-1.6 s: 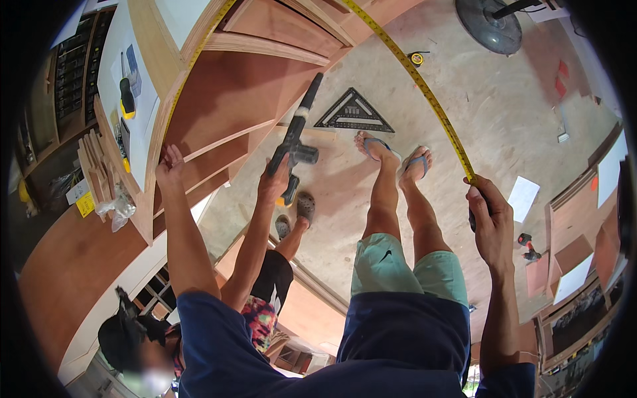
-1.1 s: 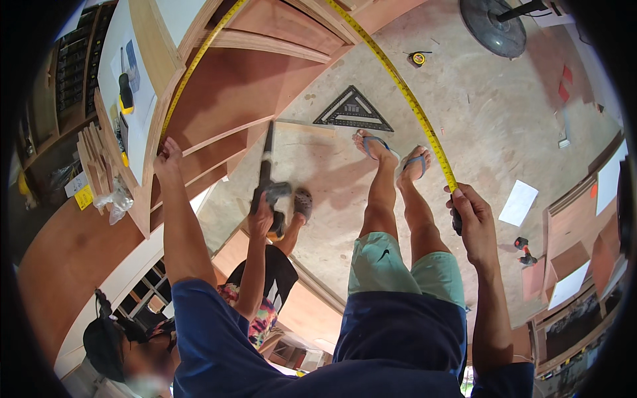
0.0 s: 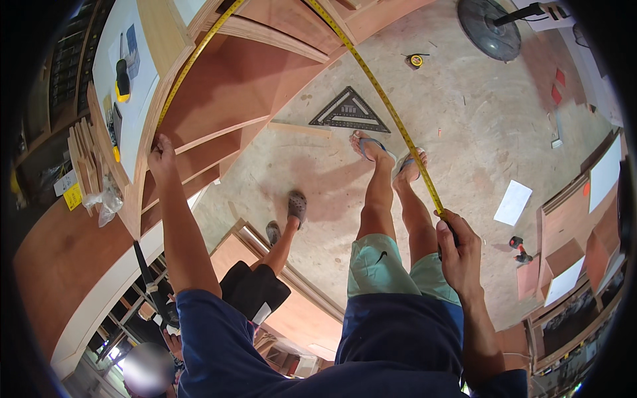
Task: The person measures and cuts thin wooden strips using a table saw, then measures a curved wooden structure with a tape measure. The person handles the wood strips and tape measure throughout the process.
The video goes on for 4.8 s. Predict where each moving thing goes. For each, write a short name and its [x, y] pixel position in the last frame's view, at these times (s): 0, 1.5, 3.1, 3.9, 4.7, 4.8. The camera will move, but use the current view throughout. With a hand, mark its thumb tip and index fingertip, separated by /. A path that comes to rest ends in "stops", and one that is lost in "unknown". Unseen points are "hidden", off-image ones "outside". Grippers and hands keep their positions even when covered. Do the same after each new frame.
tape measure with yellow blade: [448, 229] [446, 223] [470, 221] [477, 233] [384, 356] [370, 367]
left hand: [161, 137]/[166, 139] [151, 149]/[150, 147] [156, 146]/[155, 137] [159, 150]/[162, 145] unknown
right hand: [442, 224]/[442, 213] [447, 211]/[443, 202] [469, 204]/[466, 197] [479, 227]/[474, 226] [377, 313]/[379, 306] [365, 320]/[368, 313]

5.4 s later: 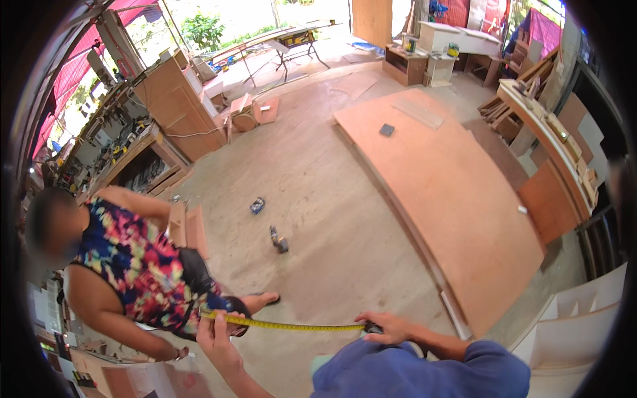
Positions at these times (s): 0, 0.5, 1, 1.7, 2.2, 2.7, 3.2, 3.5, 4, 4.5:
tape measure with yellow blade: [371, 327] [379, 199] [336, 96] [290, 54] [285, 34] [283, 25] [276, 25] [273, 25] [273, 27] [274, 31]
left hand: [217, 318]/[221, 314] [315, 194]/[305, 189] [336, 95]/[334, 98] [280, 56]/[278, 57] [275, 28]/[274, 28] [283, 24]/[280, 26] [277, 24]/[278, 25] [274, 24]/[274, 25] [274, 27]/[274, 28] [275, 31]/[275, 32]
right hand: [366, 339]/[357, 321] [370, 199]/[382, 186] [331, 100]/[336, 86] [290, 55]/[285, 55] [286, 38]/[285, 41] [283, 24]/[281, 25] [279, 24]/[278, 25] [287, 22]/[288, 23] [297, 27]/[299, 27] [298, 28]/[299, 29]

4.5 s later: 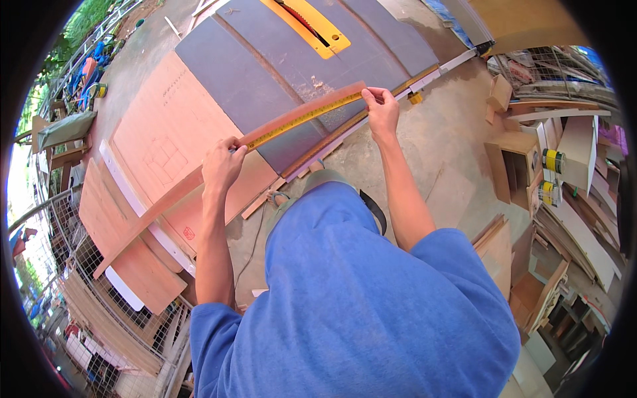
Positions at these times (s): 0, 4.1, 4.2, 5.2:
tape measure with yellow blade: [235, 150] [224, 150] [224, 148] [226, 137]
left hand: [243, 147]/[240, 147] [189, 164]/[188, 161] [190, 163]/[188, 160] [199, 166]/[190, 161]
right hand: [364, 91]/[367, 90] [208, 154]/[210, 148] [208, 153]/[210, 146] [219, 141]/[221, 136]

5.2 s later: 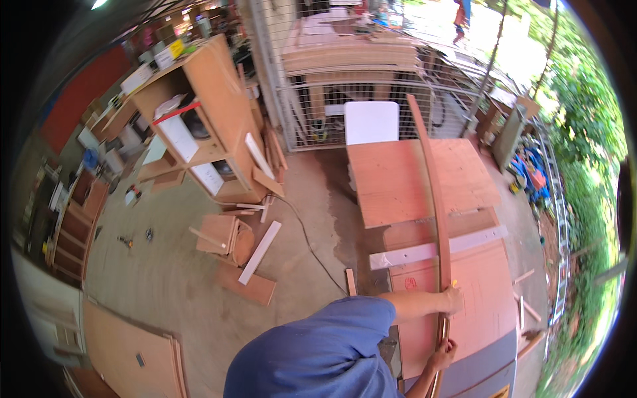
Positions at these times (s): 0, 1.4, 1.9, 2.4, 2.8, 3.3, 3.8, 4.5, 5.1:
tape measure with yellow blade: [447, 346] [451, 288] [381, 308] [353, 317] [323, 309] [323, 309] [351, 319] [457, 329] [449, 309]
long thin wooden strip: [443, 244] [443, 244] [443, 244] [443, 244] [443, 244] [443, 244] [443, 244] [443, 244] [445, 315]
left hand: [444, 316]/[450, 307] [455, 296]/[454, 291] [389, 313]/[387, 310] [359, 321]/[361, 317] [338, 313]/[342, 308] [336, 314]/[339, 309] [331, 315]/[335, 309] [447, 314]/[447, 310] [447, 308]/[447, 304]

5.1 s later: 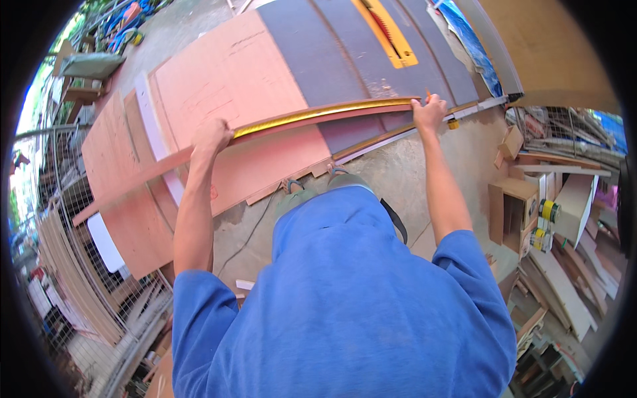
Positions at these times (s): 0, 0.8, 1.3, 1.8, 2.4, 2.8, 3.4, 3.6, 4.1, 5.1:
tape measure with yellow blade: [225, 136] [222, 138] [223, 138] [221, 139] [218, 135] [217, 136] [217, 137] [217, 137] [218, 136] [207, 233]
orange pencil: [428, 97] [307, 98] [305, 106] [298, 107] [300, 108] [299, 108] [298, 108] [299, 108] [301, 107] [275, 163]
left hand: [227, 135]/[224, 134] [225, 135]/[221, 134] [228, 135]/[223, 133] [229, 136]/[223, 132] [230, 135]/[218, 132] [230, 137]/[218, 132] [228, 137]/[217, 135] [228, 137]/[217, 136] [229, 135]/[219, 133] [213, 226]/[210, 225]
right hand: [415, 98]/[427, 101] [287, 100]/[302, 109] [295, 112]/[294, 111] [287, 111]/[291, 109] [288, 111]/[291, 110] [287, 112]/[291, 111] [287, 111]/[291, 110] [288, 110]/[291, 110] [289, 108]/[292, 109] [281, 166]/[289, 156]

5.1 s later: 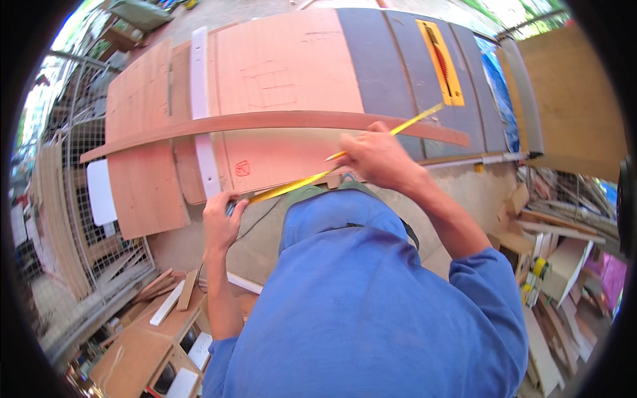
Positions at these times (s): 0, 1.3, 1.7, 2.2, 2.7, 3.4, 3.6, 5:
tape measure with yellow blade: [232, 207] [174, 186] [163, 188] [151, 189] stops
long thin wooden strip: [269, 119] [269, 119] [269, 119] [287, 125] [316, 115] [337, 115] [345, 110] [345, 110]
orange pencil: [337, 155] [355, 143] [342, 136] [353, 116] [451, 120] [439, 155] [433, 167] hidden
left hand: [242, 201]/[238, 199] [188, 180]/[164, 177] [164, 169]/[145, 165] [231, 154]/[206, 124] [286, 136]/[290, 112] [335, 125]/[339, 100] [402, 159]/[407, 137] unknown
right hand: [342, 160]/[353, 153] [345, 158]/[348, 144] [334, 157]/[346, 131] [362, 133]/[368, 119] [433, 127]/[450, 124] [437, 157]/[435, 153] [432, 164]/[429, 161] [466, 193]/[469, 192]

